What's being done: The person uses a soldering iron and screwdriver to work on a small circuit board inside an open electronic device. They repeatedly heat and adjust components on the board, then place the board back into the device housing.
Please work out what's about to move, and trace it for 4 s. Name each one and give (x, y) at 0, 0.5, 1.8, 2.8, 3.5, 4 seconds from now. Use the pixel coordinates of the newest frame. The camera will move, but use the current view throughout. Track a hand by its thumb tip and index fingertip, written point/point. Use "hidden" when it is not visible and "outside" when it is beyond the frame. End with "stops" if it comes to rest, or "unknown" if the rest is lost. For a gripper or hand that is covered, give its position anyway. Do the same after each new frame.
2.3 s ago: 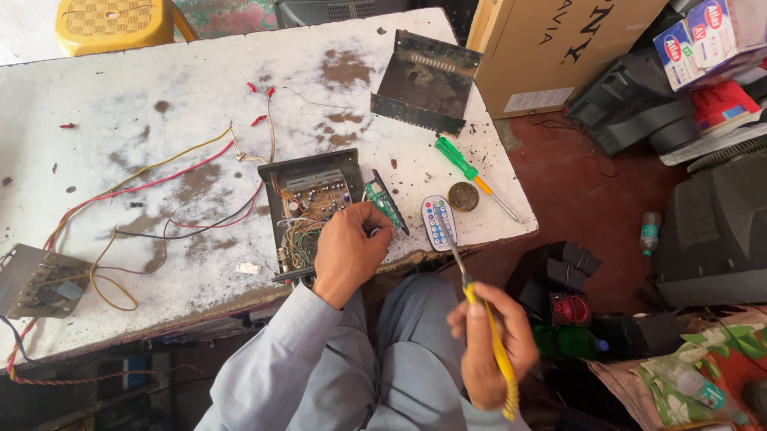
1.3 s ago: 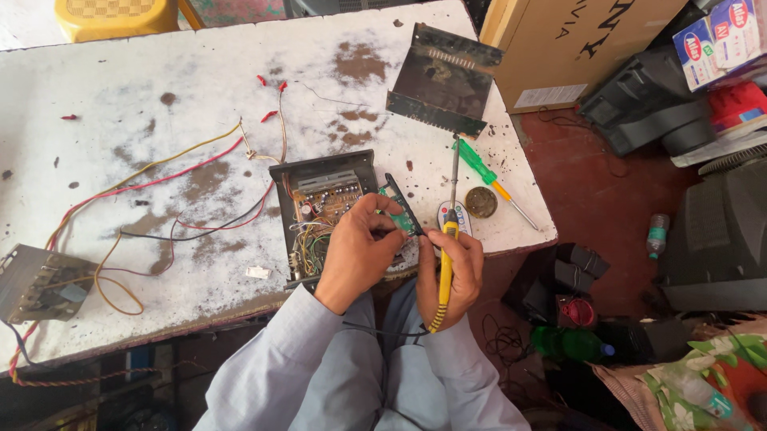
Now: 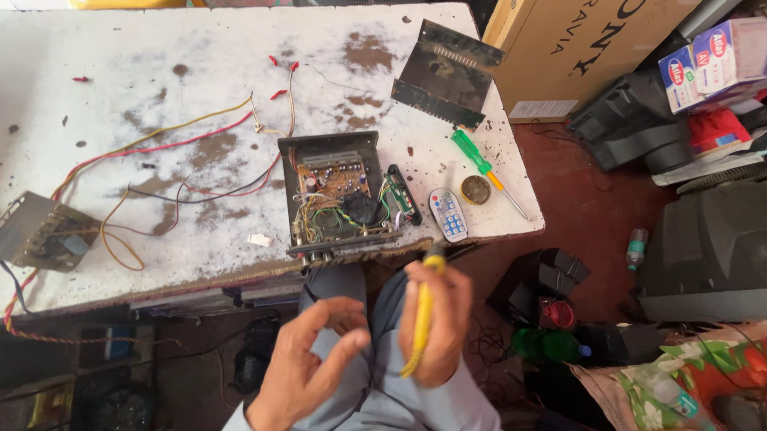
yellow soldering iron: (431, 269) (165, 364) outside outside hidden hidden
wooden tool drawer: hidden hidden hidden (246, 288) (260, 297) (256, 300)
left hand: (364, 336)/(356, 309) outside/(174, 402) outside (235, 345)/(252, 330) (229, 344)/(267, 322) (219, 348)/(264, 320)
right hand: (414, 282)/(417, 266) (190, 403)/(185, 370) (252, 346)/(247, 337) (262, 315)/(262, 303) (308, 333)/(304, 326) (310, 278)/(316, 249)

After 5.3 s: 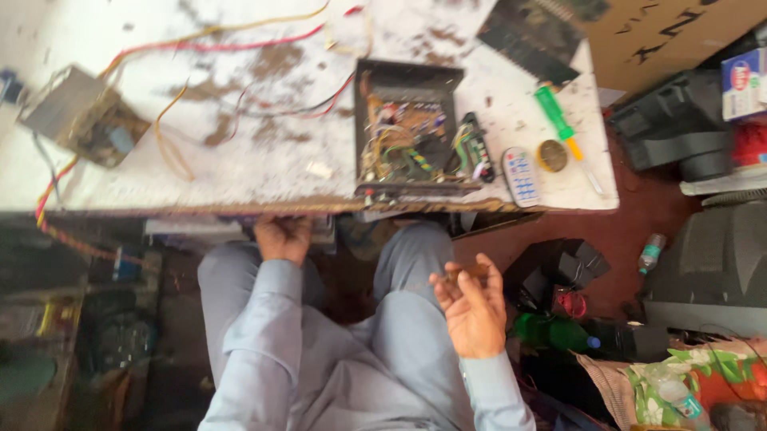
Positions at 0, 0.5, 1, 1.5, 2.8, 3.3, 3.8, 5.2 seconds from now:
small green circuit board with black faceplate: (475, 148) (475, 148) (480, 160) (499, 166) (496, 166) (490, 168) (488, 168) (478, 169)
orange-handled screwdriver: (467, 275) (541, 210) (516, 194) (521, 211) (613, 243) (620, 212) (615, 212) (560, 175)
left hand: (269, 198)/(275, 186) (385, 279)/(389, 263) (493, 251)/(492, 235) (482, 202)/(512, 195) (512, 193)/(504, 192) (515, 196)/(500, 172) (513, 197)/(494, 173) (506, 196)/(493, 176)
right hand: (466, 278)/(478, 258) (531, 225)/(535, 188) (499, 182)/(506, 192) (505, 208)/(518, 203) (617, 233)/(653, 206) (619, 209)/(703, 192) (609, 208)/(693, 197) (548, 183)/(600, 152)

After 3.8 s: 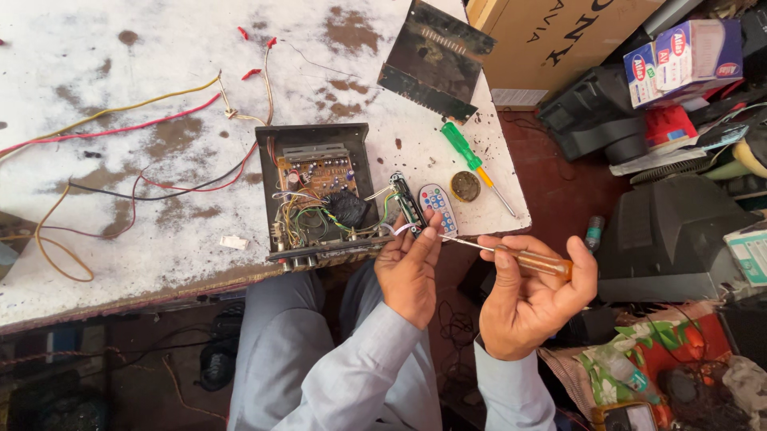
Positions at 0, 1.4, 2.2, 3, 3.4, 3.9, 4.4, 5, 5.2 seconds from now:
orange-handled screwdriver: (509, 255) (452, 226) (441, 216) (434, 222) (432, 216) (541, 208) (499, 288) (486, 294) (490, 289)
left hand: (430, 233)/(412, 208) (426, 231)/(412, 210) (424, 229)/(411, 211) (425, 230)/(416, 212) (426, 231)/(414, 211) (422, 237)/(420, 225) (419, 240)/(431, 213) (424, 239)/(441, 214) (430, 240)/(437, 217)
right hand: (505, 249)/(572, 236) (445, 232)/(480, 205) (420, 219)/(417, 192) (419, 224)/(401, 196) (420, 225)/(412, 189) (513, 217)/(597, 168) (494, 289)/(513, 243) (473, 294)/(506, 251) (480, 291)/(523, 247)

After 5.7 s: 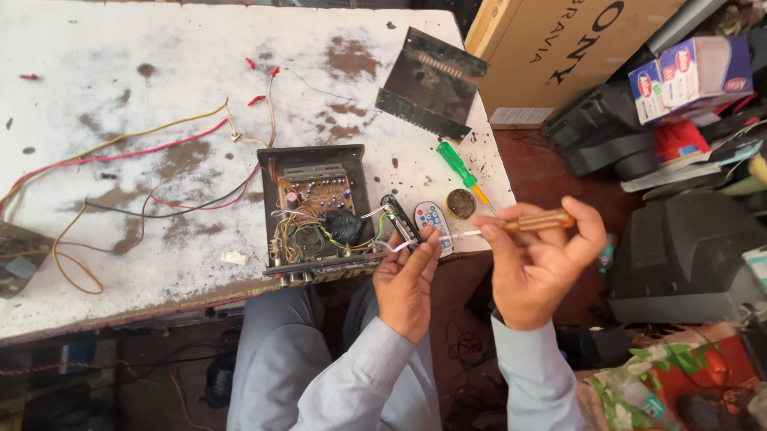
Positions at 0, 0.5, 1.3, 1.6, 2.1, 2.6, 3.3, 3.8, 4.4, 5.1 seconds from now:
orange-handled screwdriver: (513, 225) (422, 187) (437, 219) (432, 219) (422, 206) (428, 218) (439, 215) (446, 210) (448, 212) (490, 197)
right hand: (489, 226)/(565, 199) (410, 195)/(448, 154) (425, 227)/(454, 184) (417, 226)/(446, 185) (422, 208)/(415, 166) (408, 231)/(417, 214) (417, 227)/(435, 191) (416, 228)/(424, 216) (420, 233)/(421, 218) (449, 217)/(453, 200)

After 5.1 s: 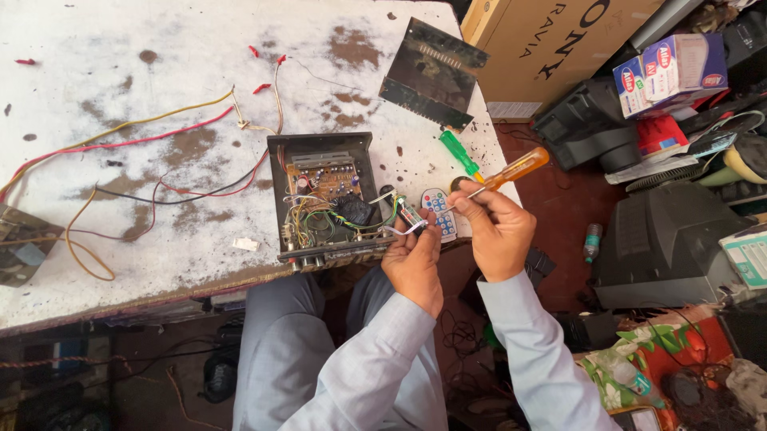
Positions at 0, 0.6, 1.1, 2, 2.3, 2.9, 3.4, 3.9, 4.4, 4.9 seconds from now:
orange-handled screwdriver: (499, 180) (483, 134) (472, 150) (412, 151) (421, 153) (415, 148) (419, 136) (416, 141) (418, 155) (413, 150)
right hand: (459, 199)/(463, 183) (457, 155)/(458, 150) (438, 165)/(438, 160) (399, 171)/(400, 165) (405, 172)/(397, 167) (393, 175)/(402, 165) (394, 170)/(393, 157) (401, 170)/(396, 161) (399, 174)/(396, 162) (392, 177)/(394, 162)

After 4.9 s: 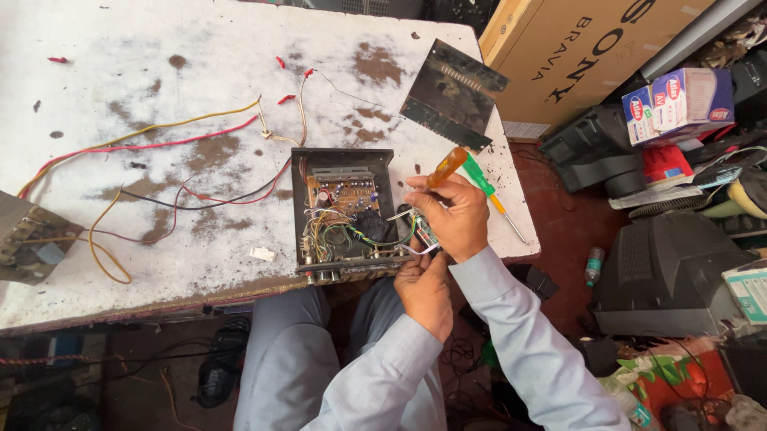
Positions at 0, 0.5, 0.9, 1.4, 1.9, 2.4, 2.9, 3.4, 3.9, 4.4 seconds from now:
orange-handled screwdriver: (439, 175) (438, 170) (450, 166) (455, 163) (430, 164) (450, 137) (430, 125) (429, 133) stops
left hand: (447, 253)/(429, 225) (447, 251)/(428, 225) (449, 251)/(434, 226) (449, 251)/(434, 228) (446, 251)/(430, 225) (442, 255)/(435, 231) (434, 256)/(435, 233) (435, 257)/(443, 246) (429, 257)/(430, 232) (440, 271)/(434, 275)
right hand: (412, 198)/(415, 183) (413, 196)/(413, 185) (424, 189)/(424, 177) (436, 186)/(435, 191) (416, 190)/(425, 190) (444, 155)/(450, 158) (441, 140)/(445, 138) (433, 222)/(427, 226) (435, 217)/(426, 219) (435, 218)/(426, 211)

